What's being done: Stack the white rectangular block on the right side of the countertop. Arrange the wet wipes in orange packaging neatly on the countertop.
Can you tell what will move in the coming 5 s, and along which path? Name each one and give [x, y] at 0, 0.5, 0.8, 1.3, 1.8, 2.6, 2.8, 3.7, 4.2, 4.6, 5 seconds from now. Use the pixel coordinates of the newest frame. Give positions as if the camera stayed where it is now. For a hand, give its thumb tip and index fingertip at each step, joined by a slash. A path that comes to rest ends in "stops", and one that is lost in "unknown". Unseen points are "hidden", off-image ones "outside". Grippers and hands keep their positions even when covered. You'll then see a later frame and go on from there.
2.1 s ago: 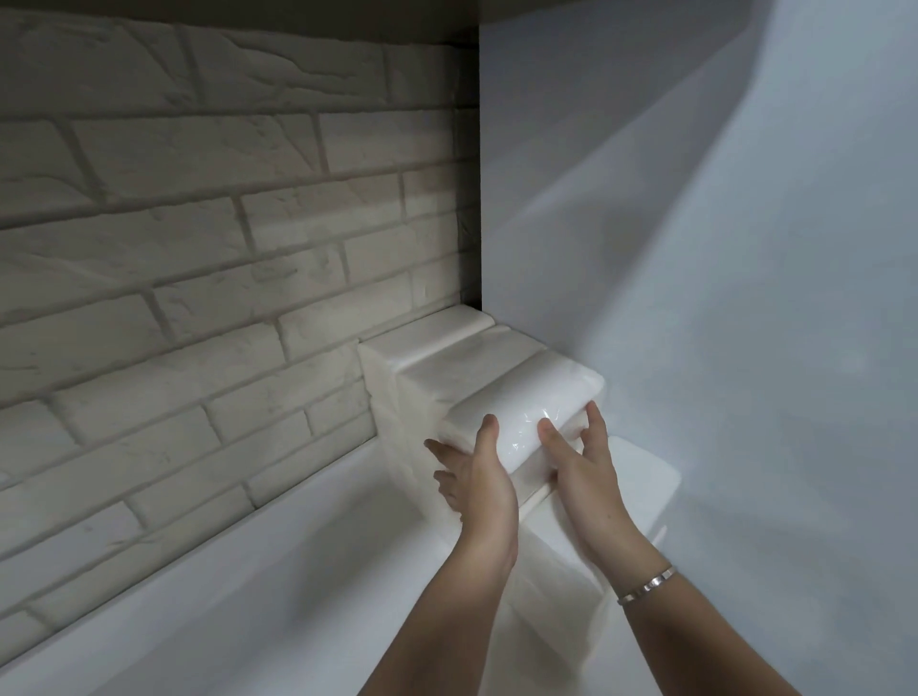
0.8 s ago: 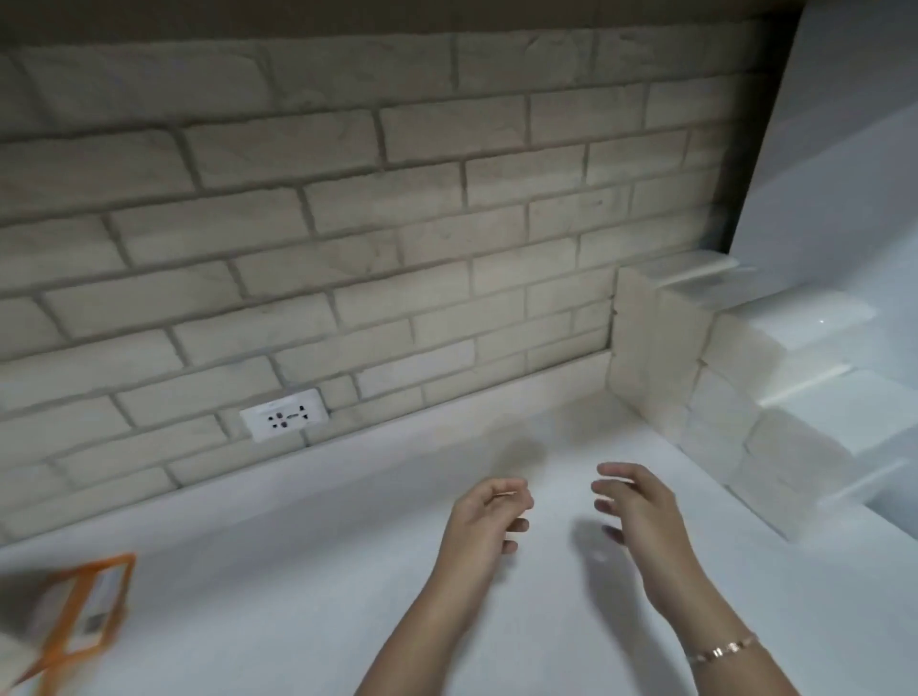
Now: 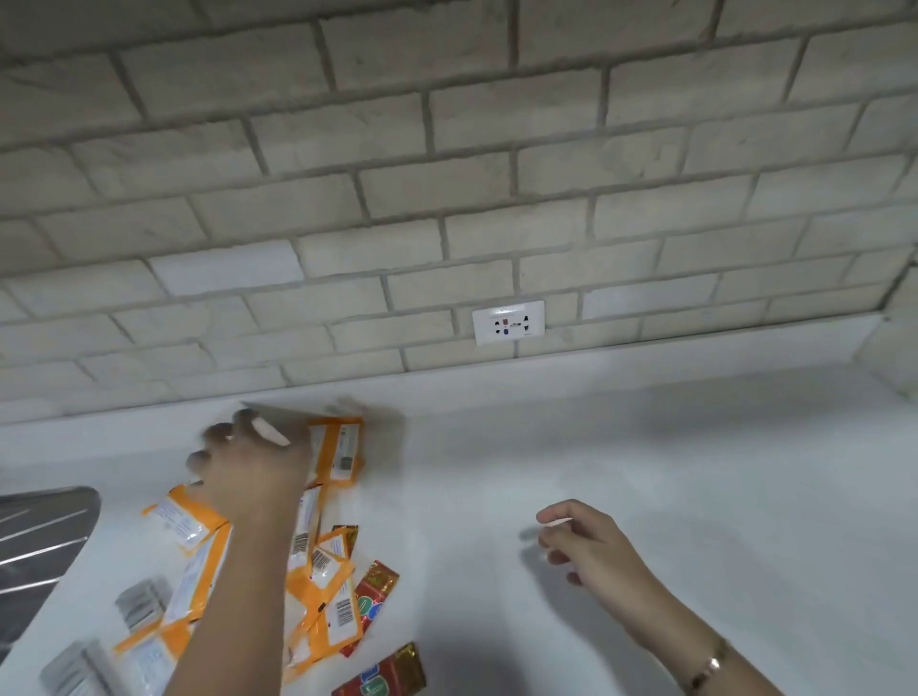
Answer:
white plastic-wrapped rectangular block: [273, 433] [277, 437] [449, 442] [736, 469] outside outside outside outside stops
left hand: [300, 430]/[253, 432] [289, 452]/[255, 454] [425, 468]/[431, 469] [698, 465]/[713, 475] outside outside outside outside [796, 500]/[834, 496] [595, 571]/[612, 569] [462, 612]/[475, 604]
right hand: [548, 539]/[537, 531] [555, 542]/[544, 534] [575, 473]/[593, 452] [778, 485]/[844, 437] outside outside outside outside outside [765, 559]/[755, 541] [589, 582]/[577, 573]

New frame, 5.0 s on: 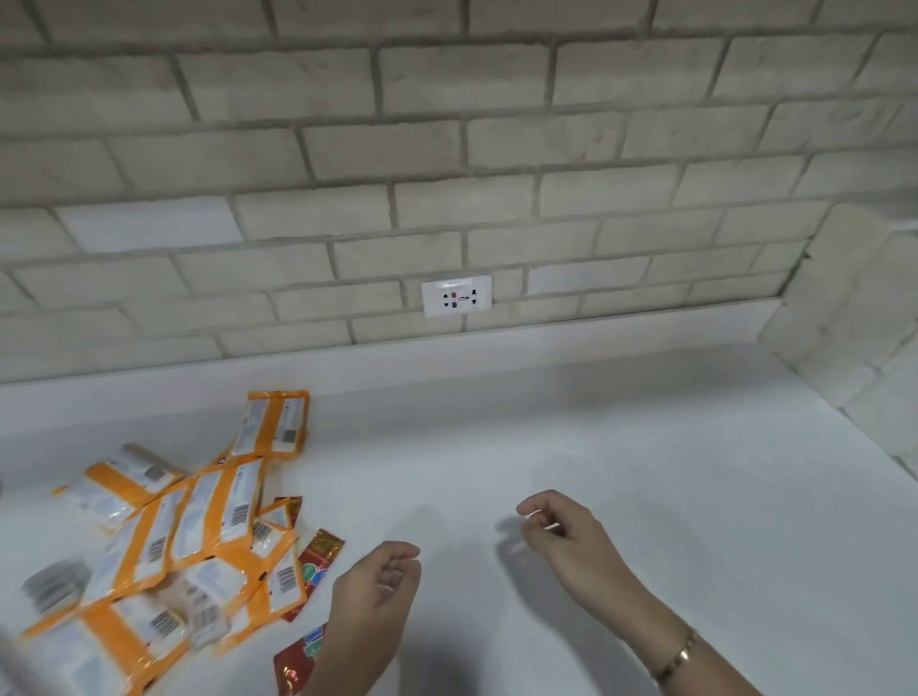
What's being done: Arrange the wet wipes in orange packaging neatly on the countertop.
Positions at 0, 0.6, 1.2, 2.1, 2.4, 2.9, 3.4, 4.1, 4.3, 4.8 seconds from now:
orange wet wipes pack: [218, 509] [223, 499] [311, 477] [621, 482] [669, 468] [690, 412] [676, 361] stops
left hand: [406, 569]/[419, 560] [273, 515]/[216, 505] [316, 493]/[308, 489] [590, 498]/[597, 492] [640, 474]/[645, 470] [686, 459]/[666, 432] [672, 390]/[657, 369] [623, 475]/[631, 473] [555, 538]/[566, 533] [396, 591]/[405, 578]
right hand: [525, 532]/[515, 524] [452, 551]/[439, 546] [474, 553]/[460, 545] [656, 501]/[663, 502] [715, 493]/[715, 483] [713, 461]/[702, 441] [692, 392]/[690, 371] [694, 503]/[677, 489] [652, 549]/[635, 533] [483, 582]/[470, 570]

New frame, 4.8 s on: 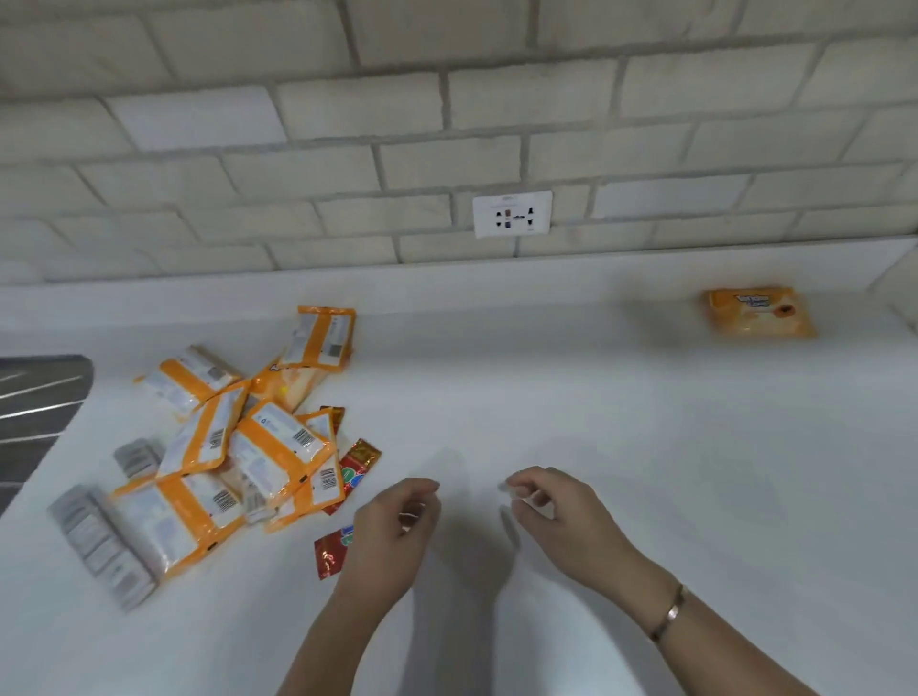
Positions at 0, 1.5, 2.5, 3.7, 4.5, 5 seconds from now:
orange wet wipes pack: [280, 449] [470, 477] [728, 438] [655, 344] [669, 311] [669, 314]
left hand: [423, 503]/[432, 493] [458, 500]/[479, 492] [728, 422]/[730, 427] [657, 344]/[623, 329] [698, 366]/[685, 329] [689, 393]/[701, 395]
right hand: [509, 506]/[497, 494] [467, 446]/[447, 456] [783, 465]/[771, 438] [708, 378]/[697, 352] [709, 353]/[709, 310] [725, 392]/[716, 379]

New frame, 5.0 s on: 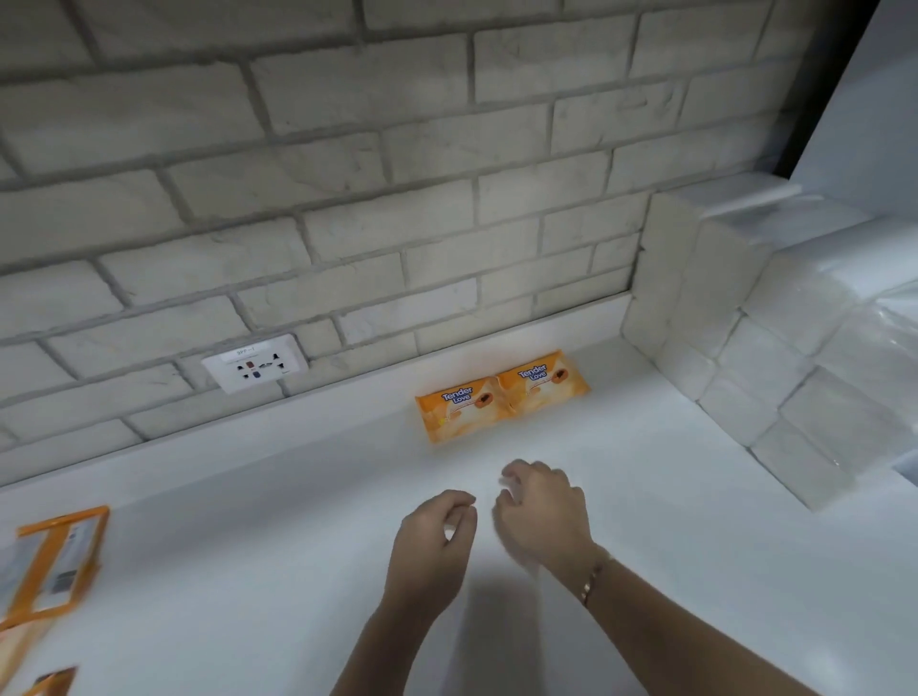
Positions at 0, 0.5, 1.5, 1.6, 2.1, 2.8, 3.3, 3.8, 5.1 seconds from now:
orange wet wipes pack: outside outside outside outside outside [309, 650] [331, 649] [378, 606] [560, 462]
left hand: [461, 518]/[474, 515] [263, 655]/[279, 659] outside outside outside outside [283, 657]/[334, 610] [362, 635]/[362, 576] [562, 522]/[553, 497]
right hand: [502, 497]/[497, 480] [370, 663]/[361, 657] outside outside outside [301, 659]/[295, 634] [322, 681]/[312, 644] [409, 621]/[412, 588] [613, 481]/[598, 474]

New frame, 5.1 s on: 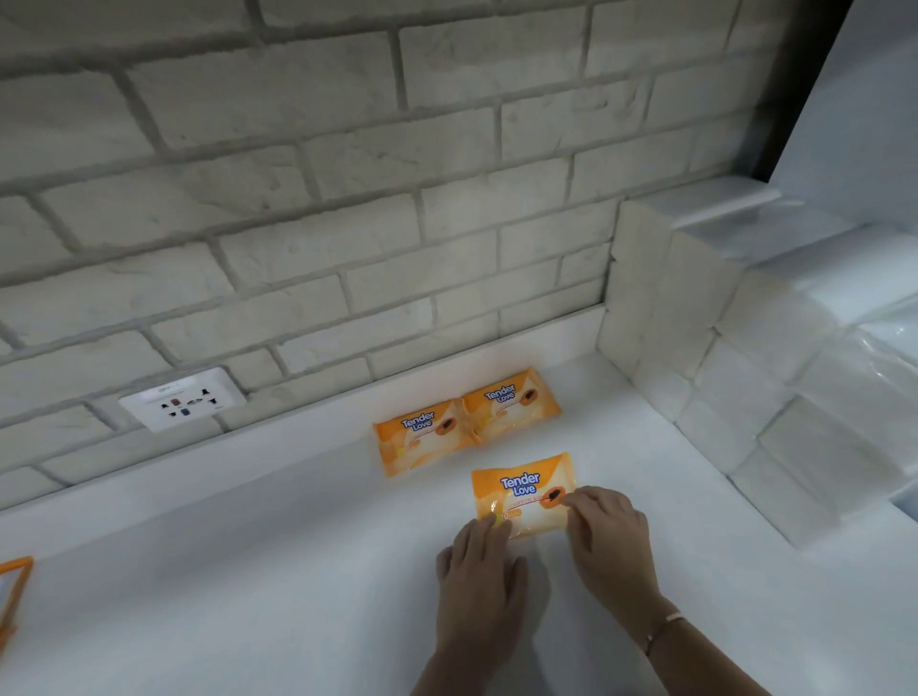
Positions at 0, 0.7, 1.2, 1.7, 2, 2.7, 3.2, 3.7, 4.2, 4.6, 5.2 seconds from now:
orange wet wipes pack: [525, 495] [536, 449] stops
orange wet wipes pack: [11, 596] [11, 596] [11, 596] [11, 596] [11, 596] [11, 596] outside [18, 582] [226, 644] outside [242, 688]
left hand: [524, 566]/[516, 536] [533, 504]/[518, 483] [526, 507]/[514, 491] [485, 523]/[499, 511] [462, 609]/[477, 601] outside outside outside outside outside outside
right hand: [581, 517]/[566, 508] [571, 474]/[563, 459] [565, 478]/[558, 465] [582, 523]/[567, 499] [548, 616]/[531, 592] outside outside outside outside outside outside

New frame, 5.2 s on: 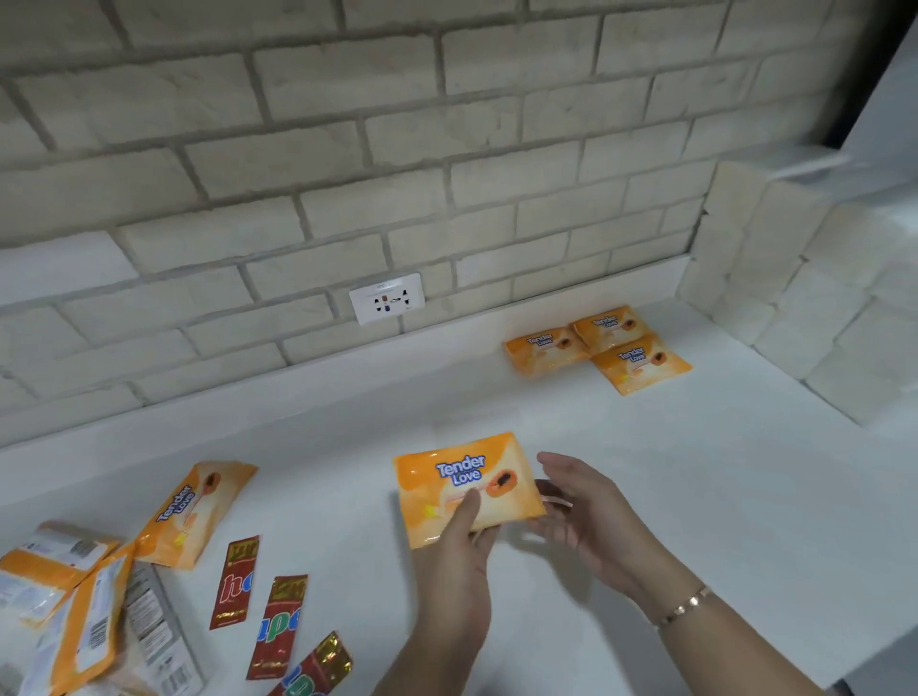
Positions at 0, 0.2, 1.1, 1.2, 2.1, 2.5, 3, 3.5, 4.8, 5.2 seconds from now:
orange wet wipes pack: [468, 487] [521, 478] [568, 414] [565, 399] [573, 387] stops
orange wet wipes pack: [79, 627] [79, 627] [79, 627] [79, 627] [79, 627] [79, 627] [79, 627] [93, 609] [404, 532] [497, 442]
left hand: [481, 498]/[470, 472] [507, 490]/[506, 475] [574, 463]/[563, 441] [577, 452]/[566, 434] [545, 428]/[540, 411] [501, 470]/[508, 461] [353, 569]/[360, 558] [136, 589]/[75, 597] [361, 525]/[403, 511] [485, 490]/[480, 484]
right hand: [537, 477]/[530, 467] [560, 488]/[565, 454] [601, 442]/[593, 425] [598, 429]/[593, 413] [594, 425]/[596, 394] [563, 460]/[553, 454] [423, 522]/[404, 522] [319, 581]/[306, 586] [408, 506]/[402, 507] [507, 460]/[505, 452]

